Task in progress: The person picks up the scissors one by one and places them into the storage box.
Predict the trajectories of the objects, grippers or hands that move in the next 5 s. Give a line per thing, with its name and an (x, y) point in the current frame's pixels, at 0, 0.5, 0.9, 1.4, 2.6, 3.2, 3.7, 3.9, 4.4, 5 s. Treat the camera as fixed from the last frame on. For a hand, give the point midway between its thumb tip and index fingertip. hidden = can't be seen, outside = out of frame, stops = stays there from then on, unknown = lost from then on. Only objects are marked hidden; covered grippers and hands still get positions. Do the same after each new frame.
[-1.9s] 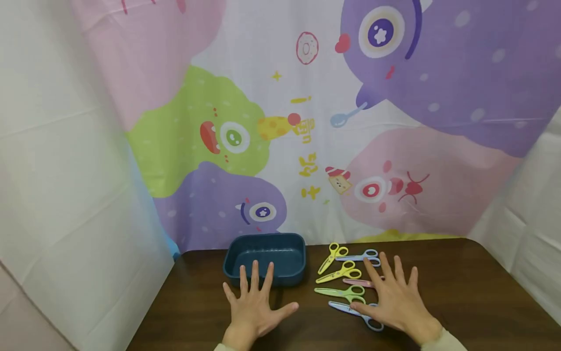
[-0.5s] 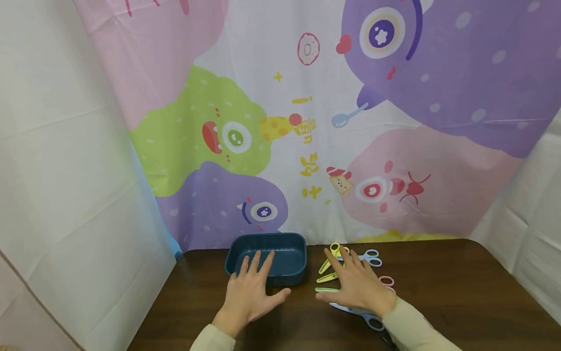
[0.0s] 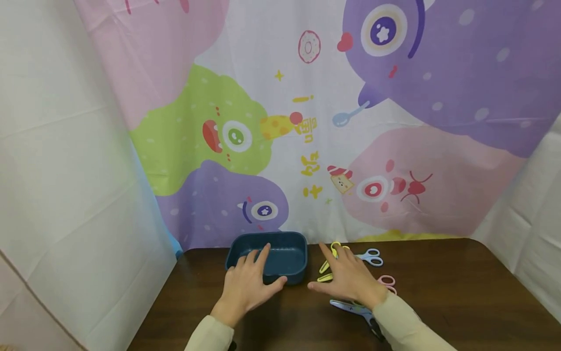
left hand: (276, 256) (265, 247) (255, 244) (241, 243) (231, 247) (229, 249) (228, 255) (228, 259) (227, 261) (227, 265)
right hand: (310, 258) (307, 250) (304, 245) (304, 242) (301, 242) (300, 247) (302, 256) stops

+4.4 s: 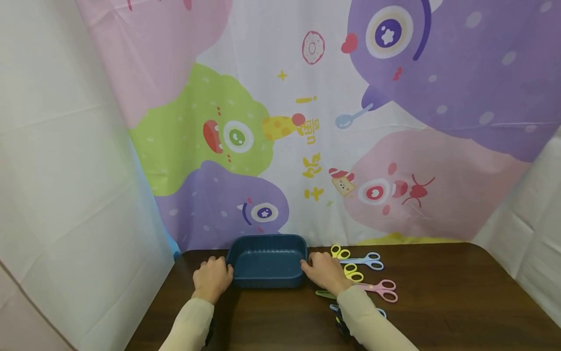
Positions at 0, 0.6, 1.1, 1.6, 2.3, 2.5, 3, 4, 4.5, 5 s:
dark blue storage box: (268, 260) (268, 261) (267, 263) (267, 264) (266, 266) (266, 266) (266, 267) (265, 271) stops
left hand: (226, 262) (226, 267) (225, 268) (224, 270) (224, 273) (224, 274) (224, 277) (223, 278) (223, 281) (222, 283)
right hand: (302, 262) (303, 260) (302, 260) (302, 262) (302, 264) (303, 265) (303, 267) (304, 271) stops

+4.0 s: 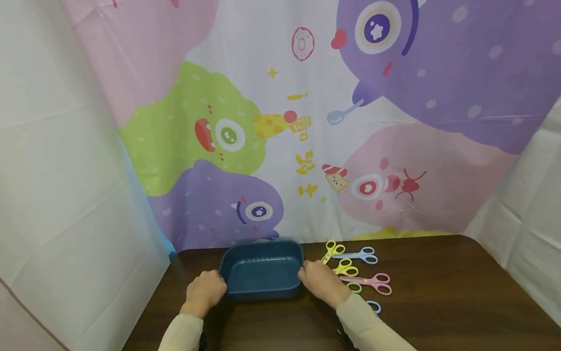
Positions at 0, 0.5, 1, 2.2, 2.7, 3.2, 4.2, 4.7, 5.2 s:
dark blue storage box: (261, 269) (262, 271) (262, 273) (261, 276) (261, 278) stops
right hand: (299, 268) (300, 270) (299, 271) (300, 275) (300, 276) (300, 279) stops

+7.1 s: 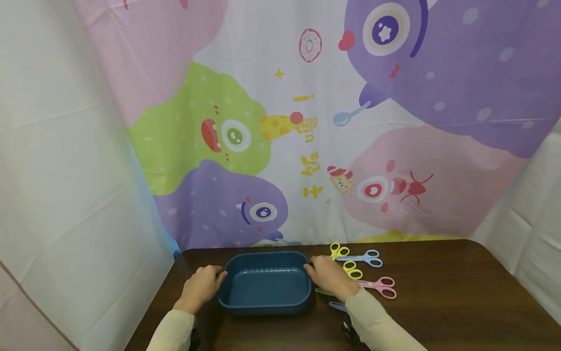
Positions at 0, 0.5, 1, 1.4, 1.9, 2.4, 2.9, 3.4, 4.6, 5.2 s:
dark blue storage box: (266, 283) (266, 284) (266, 286) (266, 286) (266, 288) (266, 290) (266, 291) (266, 292) (265, 300) (266, 303)
left hand: (226, 268) (224, 274) (224, 276) (224, 278) (224, 277) (224, 277) (224, 278) (225, 279) (225, 285) (225, 287)
right hand: (303, 264) (303, 268) (305, 270) (305, 272) (305, 272) (307, 274) (307, 274) (308, 277) (310, 284) (310, 286)

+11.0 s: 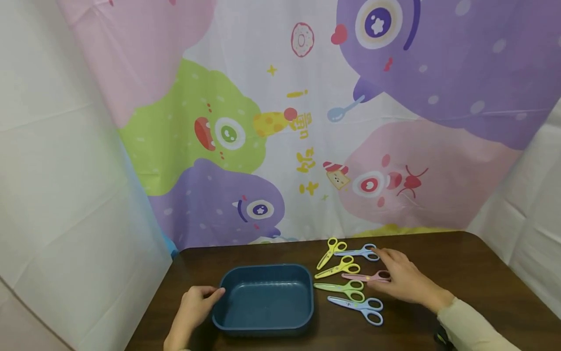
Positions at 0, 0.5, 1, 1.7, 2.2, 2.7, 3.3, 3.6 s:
right hand: (362, 260) (373, 255) (378, 242) (376, 237) (374, 239) (369, 241) (366, 244) (364, 245)

